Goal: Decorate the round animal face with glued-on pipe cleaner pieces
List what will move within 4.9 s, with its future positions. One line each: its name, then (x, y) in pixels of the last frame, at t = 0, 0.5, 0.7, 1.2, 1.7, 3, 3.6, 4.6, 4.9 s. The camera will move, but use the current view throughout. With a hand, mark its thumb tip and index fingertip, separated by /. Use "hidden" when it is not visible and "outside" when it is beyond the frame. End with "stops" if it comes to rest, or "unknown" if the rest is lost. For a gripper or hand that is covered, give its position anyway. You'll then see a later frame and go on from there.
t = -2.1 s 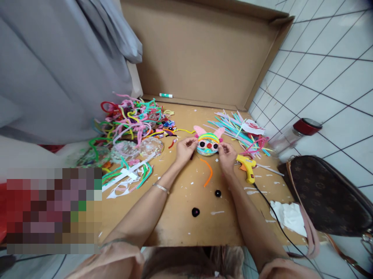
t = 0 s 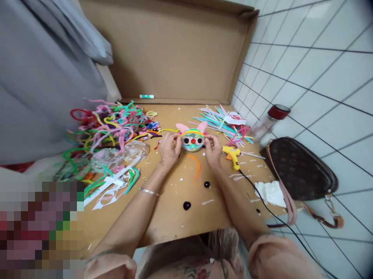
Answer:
orange pipe cleaner: (192, 132) (184, 136) (181, 138) (181, 138) (182, 139) (191, 147) (169, 140) (157, 142) (156, 143)
red-handled scissors: hidden (243, 133) (243, 133) (243, 133) (243, 133) (235, 149) (220, 155) (181, 169) (178, 165)
yellow hot glue gun: (232, 155) (232, 155) (232, 155) (232, 155) (232, 148) (218, 156) stops
right hand: (206, 139)/(205, 138) (240, 165)/(236, 163) (244, 166)/(244, 163) (233, 163)/(235, 162) (237, 153)/(239, 152) (237, 150)/(234, 151) (225, 144)/(217, 150) (177, 166)/(182, 167) (178, 165)/(180, 168)

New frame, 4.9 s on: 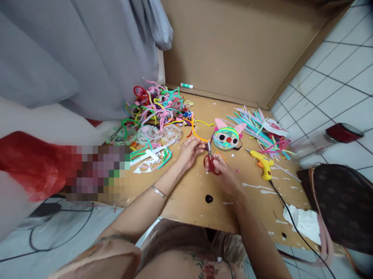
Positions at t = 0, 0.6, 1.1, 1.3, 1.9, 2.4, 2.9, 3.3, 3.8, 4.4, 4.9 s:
orange pipe cleaner: (195, 133) (193, 133) (204, 140) (205, 141) (203, 141) (202, 143) (195, 140) (210, 153) stops
red-handled scissors: (210, 160) (212, 160) (212, 160) (213, 160) (214, 163) (216, 163) (218, 180) (217, 186) stops
yellow hot glue gun: (263, 164) (263, 164) (263, 164) (263, 164) (263, 164) (263, 164) (263, 164) (267, 161) (262, 161) (263, 141) (251, 135)
left hand: (203, 138)/(199, 142) (201, 136)/(197, 139) (211, 144)/(207, 147) (212, 146)/(208, 148) (212, 143)/(207, 149) (214, 148)/(211, 151) (210, 143)/(204, 151) (210, 139)/(203, 138) (224, 147)/(220, 129) (230, 149)/(223, 132) (231, 148)/(225, 131)
right hand: (213, 160)/(212, 163) (208, 164)/(210, 151) (206, 162)/(209, 152) (206, 161)/(206, 155) (205, 162)/(204, 155) (207, 160)/(206, 158) (220, 188)/(217, 178) (255, 169)/(254, 170) (258, 164)/(265, 172) (256, 147)/(267, 147) (251, 141)/(260, 141)

